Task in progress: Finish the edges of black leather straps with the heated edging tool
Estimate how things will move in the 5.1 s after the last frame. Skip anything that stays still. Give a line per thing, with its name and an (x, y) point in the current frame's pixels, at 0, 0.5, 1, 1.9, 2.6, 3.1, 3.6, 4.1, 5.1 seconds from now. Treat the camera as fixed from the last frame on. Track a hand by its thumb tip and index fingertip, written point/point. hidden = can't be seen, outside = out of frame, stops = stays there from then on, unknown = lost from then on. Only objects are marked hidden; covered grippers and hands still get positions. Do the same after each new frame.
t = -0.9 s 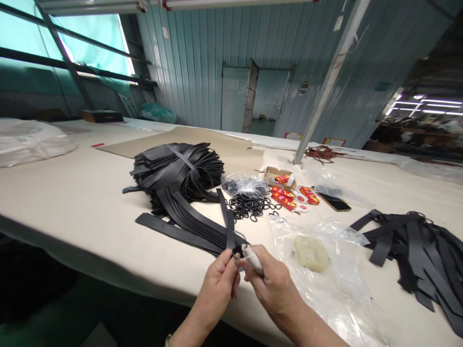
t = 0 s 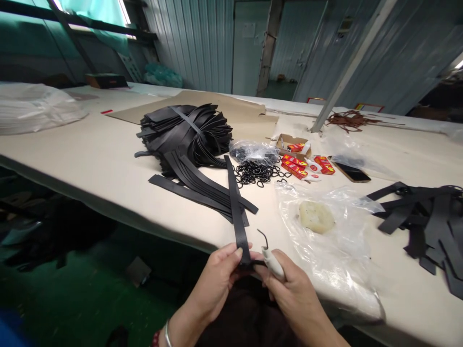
white-handled edging tool: (273, 264) (257, 245) (253, 250) (264, 256) (411, 233) (361, 228) (436, 271) (410, 279) (358, 269)
black leather strap: (241, 234) (235, 237) (238, 242) (250, 243) (267, 222) (267, 216) (281, 229) (290, 238) (280, 236)
black metal D-ring: (246, 268) (236, 275) (238, 283) (250, 288) (269, 256) (271, 248) hidden hidden hidden
left hand: (247, 248)/(255, 246) (243, 256)/(251, 258) (245, 261)/(253, 270) (258, 265)/(260, 278) (275, 242)/(274, 241) (276, 234)/(275, 236) (278, 259)/(287, 251) (278, 271)/(300, 264) (288, 269)/(296, 274)
right hand: (259, 266)/(253, 267) (244, 245)/(249, 257) (239, 251)/(247, 260) (253, 256)/(259, 267) (401, 223)/(374, 220) (347, 220)/(341, 224) (426, 254)/(384, 253) (403, 265)/(363, 266) (346, 255)/(327, 258)

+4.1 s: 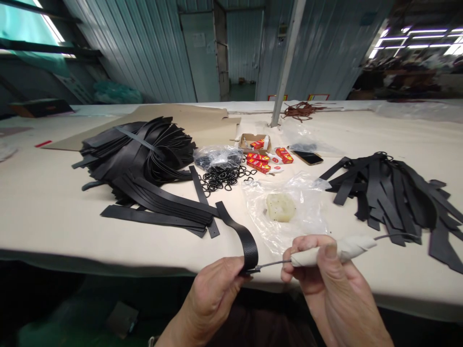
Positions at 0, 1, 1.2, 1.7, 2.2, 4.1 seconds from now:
white-handled edging tool: (333, 252) (302, 252) (295, 252) (294, 253) (276, 262) (261, 291)
black leather strap: (246, 239) (239, 238) (238, 238) (230, 238) (239, 246) (243, 274)
left hand: (239, 276)/(254, 264) (248, 271)/(256, 274) (246, 273)/(254, 274) (231, 262)/(234, 268) (246, 279)/(250, 278) (255, 310)/(261, 304)
right hand: (325, 240)/(301, 250) (291, 242)/(279, 249) (283, 241)/(275, 249) (289, 242)/(280, 248) (262, 261)/(259, 277) (249, 302)/(243, 306)

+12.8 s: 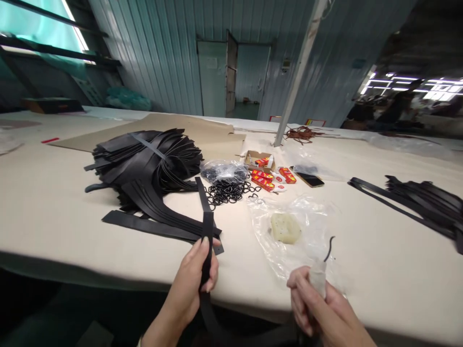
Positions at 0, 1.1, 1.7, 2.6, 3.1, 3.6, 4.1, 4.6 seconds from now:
white-handled edging tool: (317, 287) (219, 197) (222, 199) (252, 253) (290, 275) (297, 290) (295, 288) outside
long black leather strap: (206, 270) (200, 252) (201, 259) (231, 260) (258, 277) (268, 287) (264, 294) (241, 333)
black metal D-ring: hidden hidden hidden (236, 252) (259, 272) (265, 289) (265, 296) outside
left hand: (209, 236)/(218, 241) (202, 243)/(213, 254) (204, 243)/(213, 251) (235, 258)/(238, 274) (256, 282)/(257, 302) (268, 292)/(271, 314) (258, 304)/(253, 295) (245, 323)/(255, 316)
right hand: (292, 263)/(284, 280) (216, 200)/(220, 198) (217, 207)/(219, 209) (242, 254)/(236, 252) (270, 272)/(262, 277) (278, 287)/(273, 293) (275, 286)/(272, 292) outside

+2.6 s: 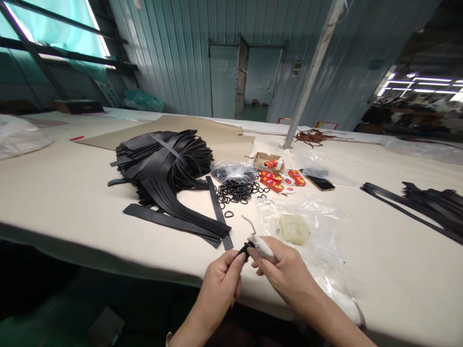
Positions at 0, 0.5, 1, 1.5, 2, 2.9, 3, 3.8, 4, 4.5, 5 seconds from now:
white-handled edging tool: (263, 249) (300, 270) (307, 285) (305, 284) outside (267, 330) (262, 331) outside outside (276, 331) (271, 331)
long black leather strap: (243, 254) (269, 271) (278, 281) (274, 288) (252, 320) (240, 330) (240, 328) (253, 329) (253, 326) (253, 321) (250, 326)
black metal D-ring: (247, 247) (270, 267) (276, 282) (275, 289) outside outside outside hidden hidden hidden hidden
left hand: (247, 252)/(249, 268) (267, 275)/(267, 294) (279, 285)/(280, 306) (267, 296)/(263, 288) (256, 311)/(265, 307) (249, 345)/(261, 337) (250, 346)/(262, 339) outside/(262, 345) outside/(265, 345) (261, 337)/(257, 316) (262, 344)/(267, 342)
right hand: (254, 249)/(247, 247) (282, 265)/(273, 272) (289, 280)/(283, 287) (285, 281)/(281, 287) outside (253, 332)/(250, 334) (251, 335)/(247, 331) outside outside (260, 326)/outside (256, 330)/outside

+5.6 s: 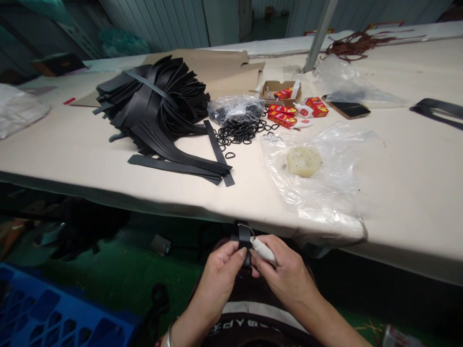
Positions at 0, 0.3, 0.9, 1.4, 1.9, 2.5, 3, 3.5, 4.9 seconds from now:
white-handled edging tool: (263, 252) (263, 262) (269, 304) (275, 301) (282, 249) (279, 248) (273, 250) (268, 270) (275, 292)
long black leather strap: (244, 238) (249, 235) (262, 241) (263, 239) (259, 238) (257, 242) (252, 242) (253, 238) (264, 237)
left hand: (250, 247)/(259, 250) (252, 250)/(258, 243) (263, 259)/(269, 249) (263, 257)/(269, 249) (267, 251)/(275, 252) (261, 255)/(272, 261) (259, 257)/(266, 265) (255, 255)/(263, 255) (264, 256)/(272, 252)
right hand: (257, 251)/(251, 249) (265, 256)/(252, 247) (276, 279)/(264, 268) (282, 280)/(266, 264) (270, 248)/(268, 255) (261, 247)/(265, 257) (255, 250)/(260, 262) (268, 263)/(257, 256) (286, 268)/(268, 263)

